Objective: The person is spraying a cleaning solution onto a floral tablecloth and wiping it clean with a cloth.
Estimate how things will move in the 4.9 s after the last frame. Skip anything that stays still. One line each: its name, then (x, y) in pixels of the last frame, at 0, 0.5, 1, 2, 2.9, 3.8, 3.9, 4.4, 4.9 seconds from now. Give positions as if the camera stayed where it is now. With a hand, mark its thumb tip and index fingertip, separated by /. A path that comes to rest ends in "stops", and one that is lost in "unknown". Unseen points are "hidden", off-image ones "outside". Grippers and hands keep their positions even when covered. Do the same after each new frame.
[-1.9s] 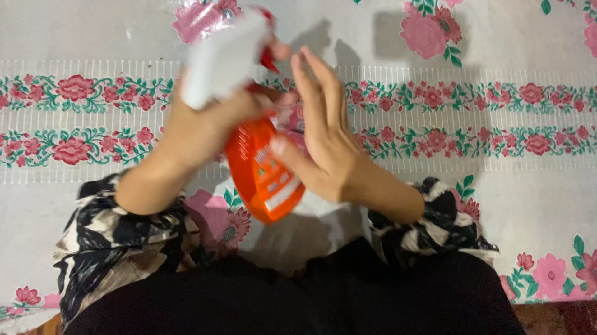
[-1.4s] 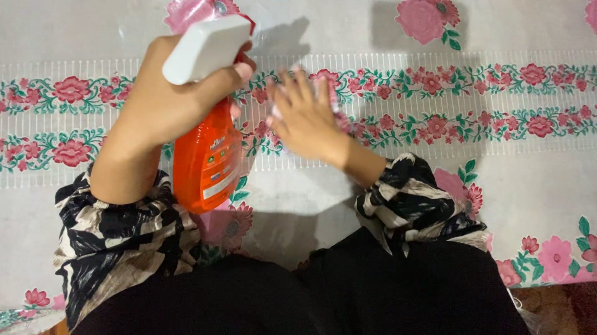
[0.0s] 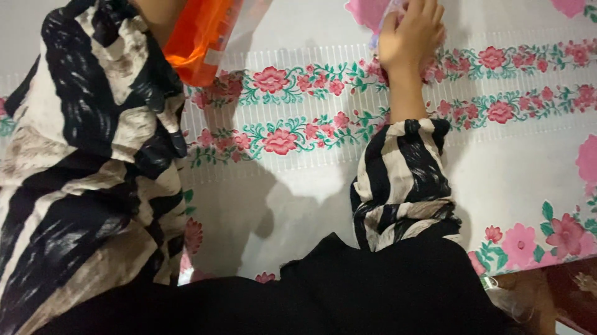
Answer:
orange spray bottle with white trigger head: hidden (257, 79) (222, 130) (88, 3) outside outside stops
small pink and white cloth: (401, 26) (409, 20) (421, 26) (253, 47) outside (322, 58) (327, 74) (429, 105) (277, 141)
right hand: (395, 13)/(408, 4) (408, 7)/outside (403, 13)/(419, 2) (210, 57)/(208, 26) outside (291, 82)/(294, 41) (297, 102)/(298, 63) (400, 105)/(422, 80) (258, 170)/(241, 149)

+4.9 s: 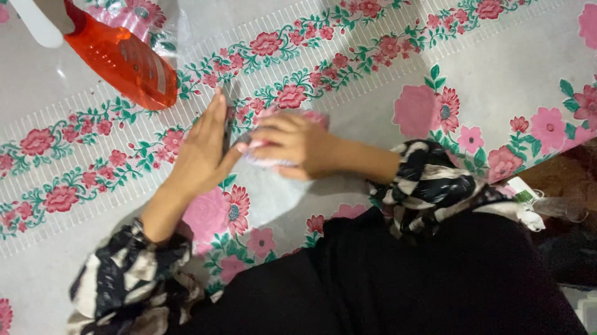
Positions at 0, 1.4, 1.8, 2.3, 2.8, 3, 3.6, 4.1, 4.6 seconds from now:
small pink and white cloth: (280, 135) (294, 157) (442, 101) (430, 105) (262, 207) (253, 172) outside outside (212, 45)
left hand: (245, 143)/(219, 94) (244, 150)/(215, 95) (239, 151)/(207, 97) (238, 147)/(208, 99) (223, 148)/(181, 101) (196, 148)/(157, 100) (211, 150)/(181, 103) (207, 147)/(177, 102) (220, 148)/(204, 112)
right hand: (273, 167)/(250, 155) (282, 193)/(262, 165) (414, 108)/(427, 79) (399, 112)/(425, 82) (267, 250)/(241, 230) (257, 217)/(229, 205) (157, 22)/(136, 3) outside (204, 77)/(181, 47)

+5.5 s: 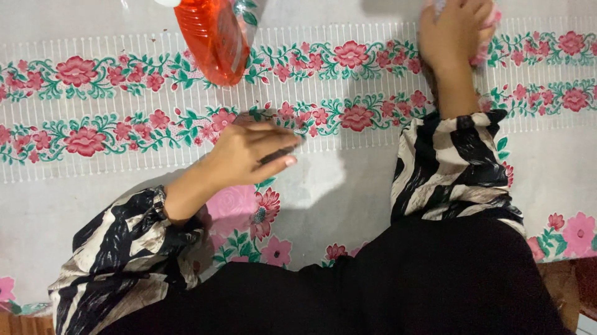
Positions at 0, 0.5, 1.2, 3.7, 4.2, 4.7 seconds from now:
small pink and white cloth: (465, 20) (336, 72) (402, 18) hidden hidden hidden
left hand: (293, 160)/(295, 141) (281, 151)/(288, 133) (281, 155)/(289, 139) (240, 108)/(231, 76) (241, 107)/(234, 75) (251, 111)/(246, 78)
right hand: (430, 7)/outside (305, 109)/(307, 62) (382, 33)/(386, 5) unknown

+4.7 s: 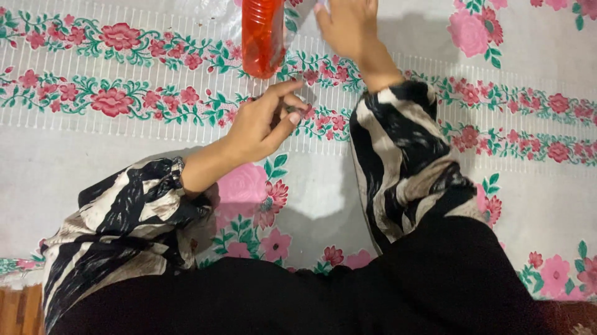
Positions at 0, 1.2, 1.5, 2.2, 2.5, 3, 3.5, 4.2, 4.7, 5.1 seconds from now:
small pink and white cloth: hidden (516, 87) (500, 89) (399, 107) (491, 80) (445, 93) (370, 125) (523, 85) (520, 87) (518, 87)
left hand: (293, 114)/(297, 83) (309, 120)/(310, 89) (311, 122)/(314, 89) (312, 123)/(315, 90) (313, 124)/(315, 92) (313, 126)/(316, 94) (313, 126)/(316, 93) (314, 128)/(318, 95) (315, 135)/(315, 95) (316, 137)/(313, 97)

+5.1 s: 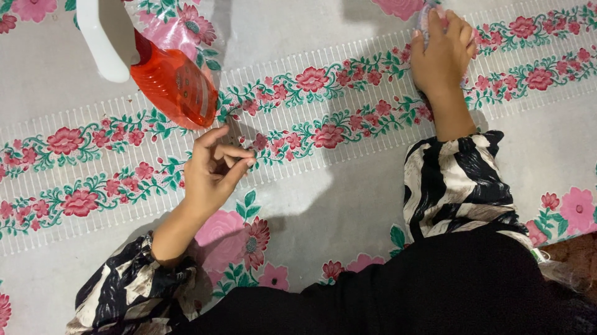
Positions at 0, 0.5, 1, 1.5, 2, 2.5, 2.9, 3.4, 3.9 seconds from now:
small pink and white cloth: (442, 30) (437, 31) (367, 72) (300, 127) (417, 30) (392, 53) (293, 163) (321, 89) (418, 40)
left hand: (247, 159)/(224, 128) (238, 153)/(220, 125) (237, 154)/(220, 125) (235, 152)/(216, 122) stops
right hand: (416, 36)/(431, 12) (411, 38)/(427, 12) (344, 92)/(348, 60) (294, 156)/(276, 133) (393, 41)/(400, 15) (370, 66)/(379, 34) (285, 200)/(264, 184) (314, 110)/(304, 87) (392, 45)/(404, 18)

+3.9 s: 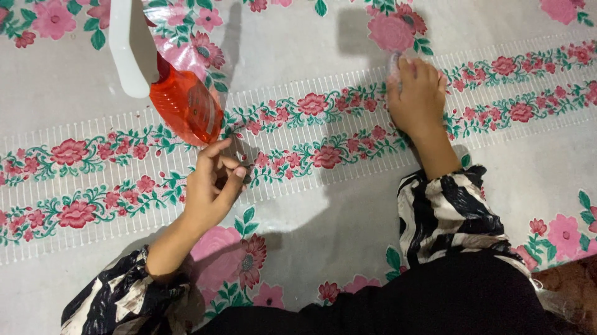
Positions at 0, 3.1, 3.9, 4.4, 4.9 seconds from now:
small pink and white cloth: (412, 76) hidden (339, 85) (453, 103) (344, 164)

